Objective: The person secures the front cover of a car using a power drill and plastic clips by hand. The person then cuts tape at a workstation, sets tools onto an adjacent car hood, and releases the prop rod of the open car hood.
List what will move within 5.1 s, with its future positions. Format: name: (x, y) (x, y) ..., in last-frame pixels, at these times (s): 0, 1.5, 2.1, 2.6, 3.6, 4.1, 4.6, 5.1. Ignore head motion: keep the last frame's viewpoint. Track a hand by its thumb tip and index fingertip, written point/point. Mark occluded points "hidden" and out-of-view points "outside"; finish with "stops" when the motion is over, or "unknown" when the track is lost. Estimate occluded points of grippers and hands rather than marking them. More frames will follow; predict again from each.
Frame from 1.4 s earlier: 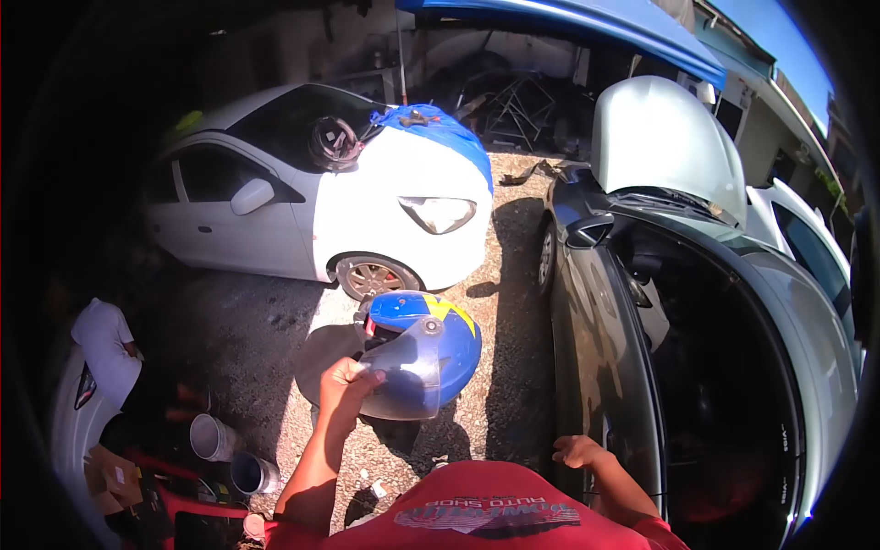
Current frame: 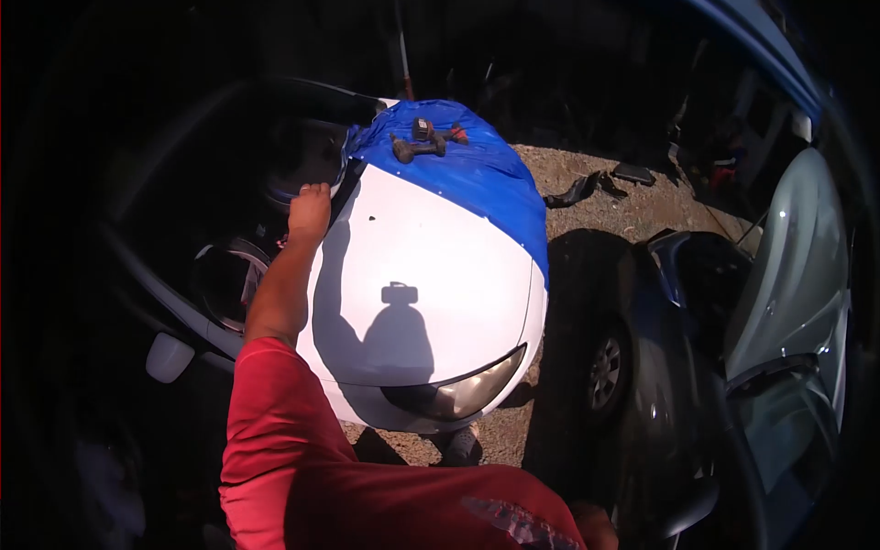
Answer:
blue and yellow motorcycle helmet: (305, 162) (317, 177) (298, 185) (298, 185) (298, 185) hidden hidden hidden
left hand: (321, 198)/(322, 195) (305, 209)/(303, 209) (426, 263)/(421, 246) (504, 405)/(504, 390) (559, 275)/(553, 274) (591, 135)/(588, 133) (620, 151)/(618, 152) (663, 157)/(663, 159)
right hand: (568, 514)/(578, 503) (552, 510)/(565, 502) outside (577, 515)/(579, 510) (664, 273)/(663, 271) (662, 218)/(662, 223) (680, 206)/(680, 211) (760, 188)/(764, 195)

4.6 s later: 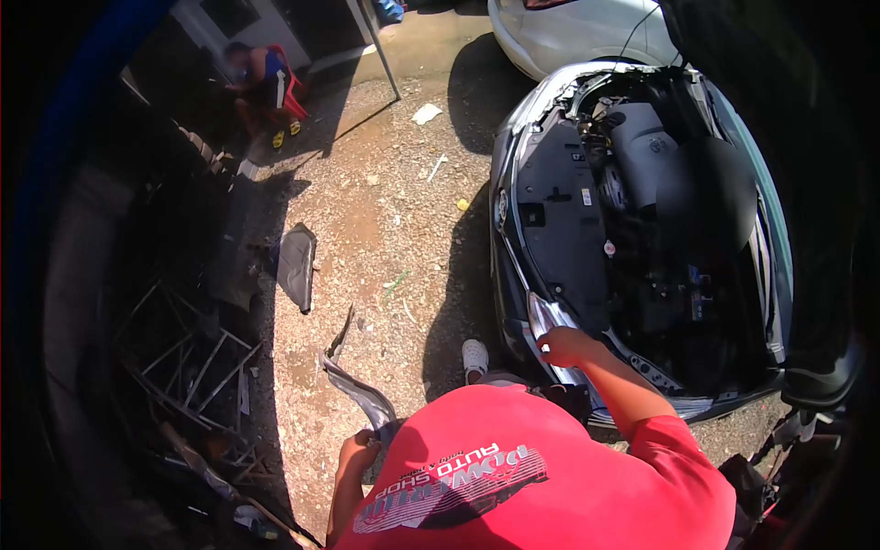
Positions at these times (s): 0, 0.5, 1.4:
left hand: (381, 442)/(372, 435) (333, 288)/(331, 281) (549, 22)/(552, 21)
right hand: (545, 357)/(541, 345) (634, 138)/(642, 129) unknown

